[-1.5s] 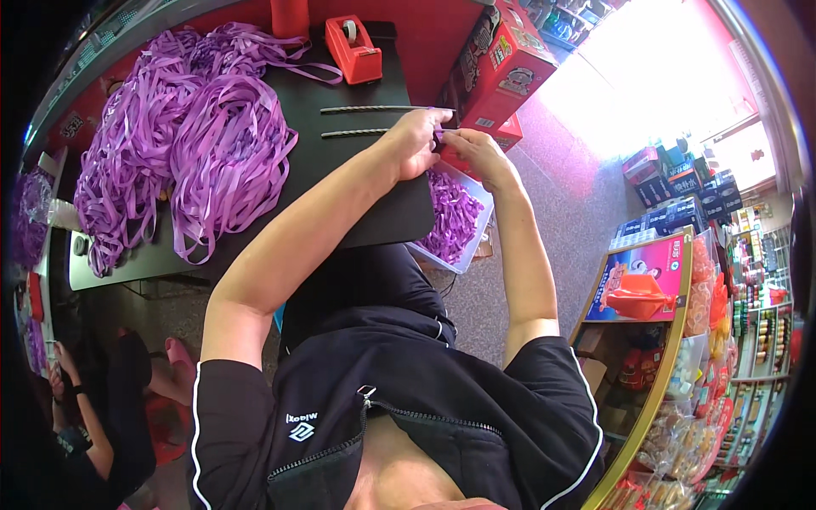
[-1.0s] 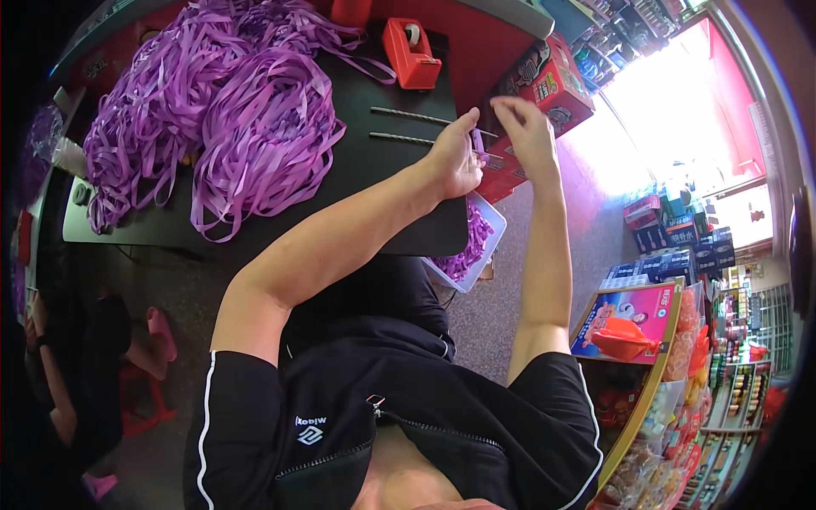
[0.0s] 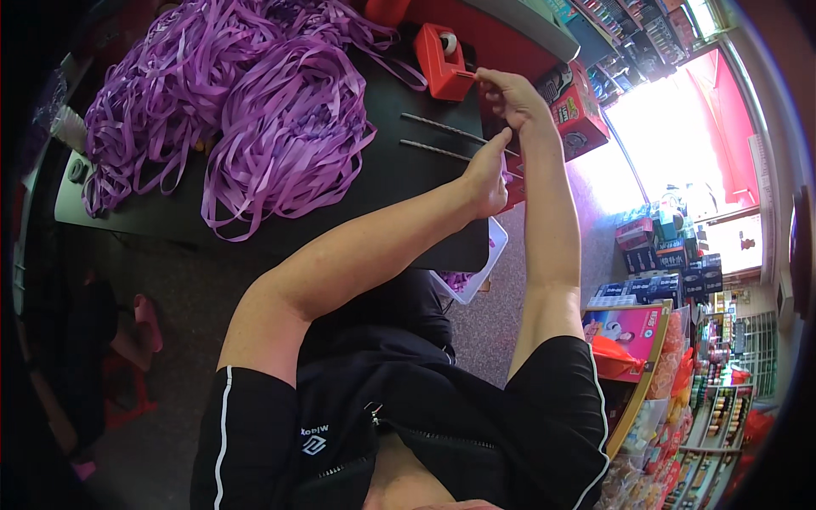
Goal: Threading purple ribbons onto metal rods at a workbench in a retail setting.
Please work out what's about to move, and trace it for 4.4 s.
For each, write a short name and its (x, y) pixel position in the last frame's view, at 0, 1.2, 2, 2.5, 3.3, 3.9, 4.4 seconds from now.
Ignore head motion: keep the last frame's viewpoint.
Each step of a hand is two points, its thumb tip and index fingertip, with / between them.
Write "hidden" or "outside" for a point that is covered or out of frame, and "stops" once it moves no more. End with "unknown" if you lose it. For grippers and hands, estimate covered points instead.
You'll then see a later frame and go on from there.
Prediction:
piece of clear tape: (467, 74) (463, 76) (519, 119) (518, 153) (519, 147) hidden hidden
left hand: (511, 124)/(516, 138) (493, 122)/(516, 128) (505, 126)/(510, 137) (513, 147)/(511, 145) (508, 145)/(507, 141) (503, 137)/(499, 139) (504, 137)/(498, 139)
right hand: (479, 68)/(479, 77) (463, 90)/(469, 91) (525, 125)/(515, 128) (528, 158)/(515, 157) (526, 152)/(518, 147) (497, 158)/(496, 161) (496, 162)/(501, 161)

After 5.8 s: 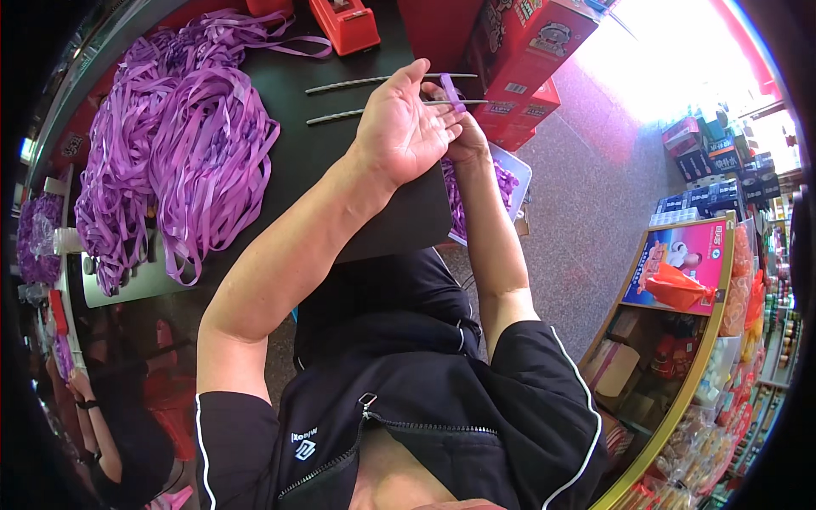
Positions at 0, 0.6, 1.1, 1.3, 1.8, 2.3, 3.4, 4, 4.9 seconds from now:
right hand: (449, 96)/(424, 86) (458, 98)/(437, 96) (468, 89)/(455, 93) (471, 88)/(460, 95) (486, 75)/(475, 95) (478, 91)/(471, 95) (455, 102)/(443, 107) (456, 91)/(471, 95) (458, 88)/(469, 89)

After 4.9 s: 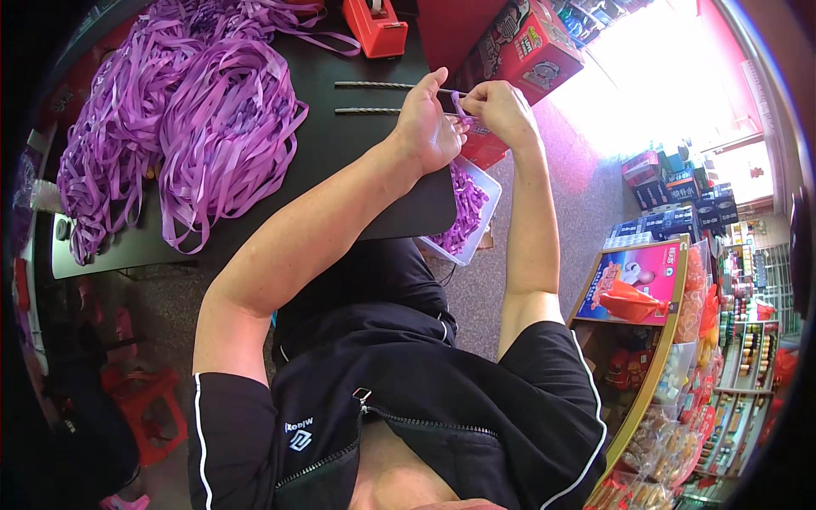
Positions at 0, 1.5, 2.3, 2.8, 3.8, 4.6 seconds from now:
right hand: (462, 105)/(469, 107) (456, 102)/(449, 113) (453, 89)/(448, 87) (481, 84)/(472, 86) (457, 85)/(451, 83) (478, 109)/(467, 117)

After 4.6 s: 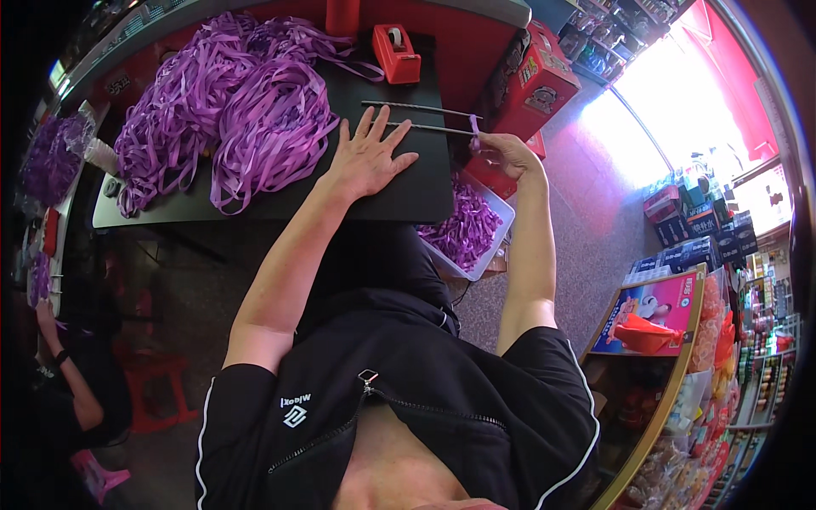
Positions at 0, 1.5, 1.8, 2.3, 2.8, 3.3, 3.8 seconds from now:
purple ribbon: (474, 131) (512, 140) (474, 192) hidden hidden hidden hidden
purple ribbon: hidden hidden hidden hidden hidden (300, 92) (323, 82)
right hand: (481, 130)/(474, 138) (510, 144)/(504, 147) (472, 201)/(473, 203) (492, 192)/(494, 186) (332, 87)/(333, 85) (301, 94)/(315, 92) (428, 49)/(409, 61)

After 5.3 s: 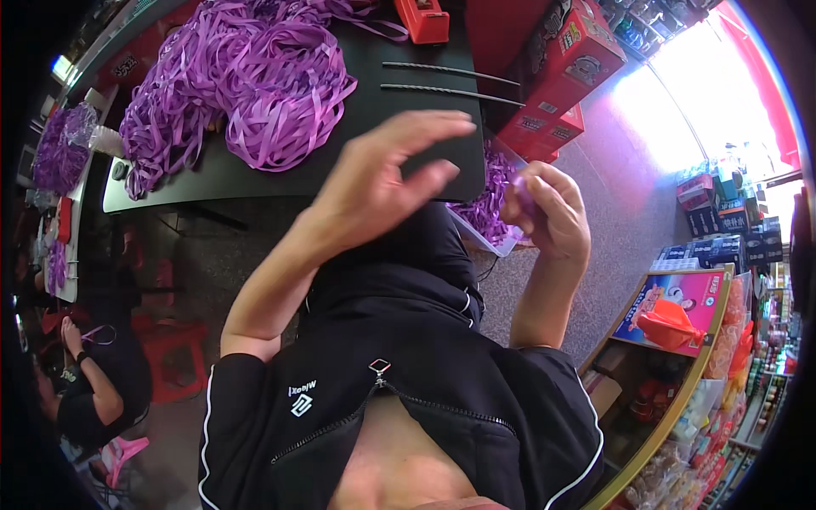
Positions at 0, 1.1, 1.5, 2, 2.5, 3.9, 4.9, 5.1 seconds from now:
purple ribbon: (520, 191) (547, 94) (497, 95) (490, 94) (491, 97) (476, 131) (480, 151) (485, 165)
left hand: (448, 170)/(467, 126) (542, 57)/(546, 53) (479, 57)/(489, 52) (495, 76)/(491, 73) (490, 80)/(485, 77) stops
right hand: (533, 174)/(515, 185) (563, 127)/(563, 122) (500, 106)/(502, 102) (489, 95)/(492, 95) (503, 99)/(503, 95) (467, 179)/(468, 176) (467, 237)/(468, 232) (474, 264)/(477, 255)

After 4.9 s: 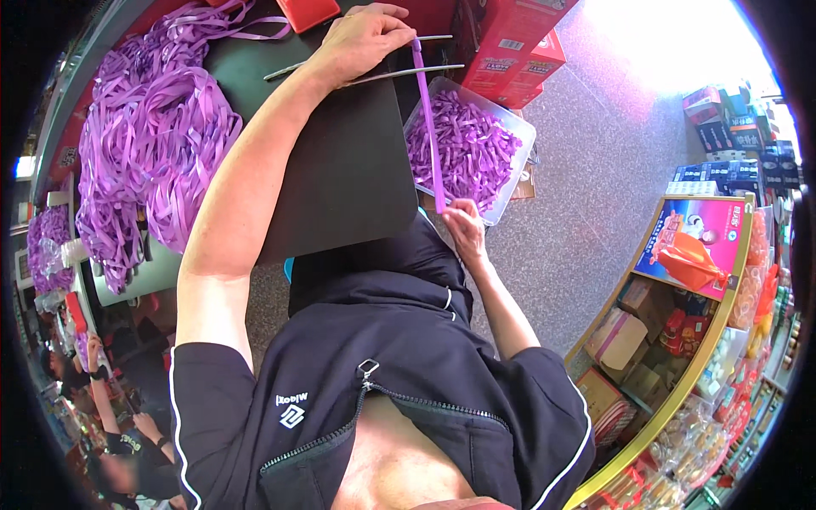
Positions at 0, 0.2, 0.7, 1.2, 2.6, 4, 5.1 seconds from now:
purple ribbon: (430, 125) (435, 146) (447, 169) (490, 147) (539, 112) (399, 252) (289, 304)
left hand: (411, 36)/(410, 37) (413, 39)/(408, 35) (422, 39)/(417, 37) (425, 42)/(419, 38) (411, 35)/(409, 40) (135, 238)/(153, 230) (260, 295)/(258, 276)
right hand: (444, 219)/(443, 212) (451, 259)/(451, 248) (470, 333)/(457, 295) (546, 344)/(534, 269) (638, 208)/(635, 203) (672, 217)/(673, 213) (311, 292)/(304, 279)

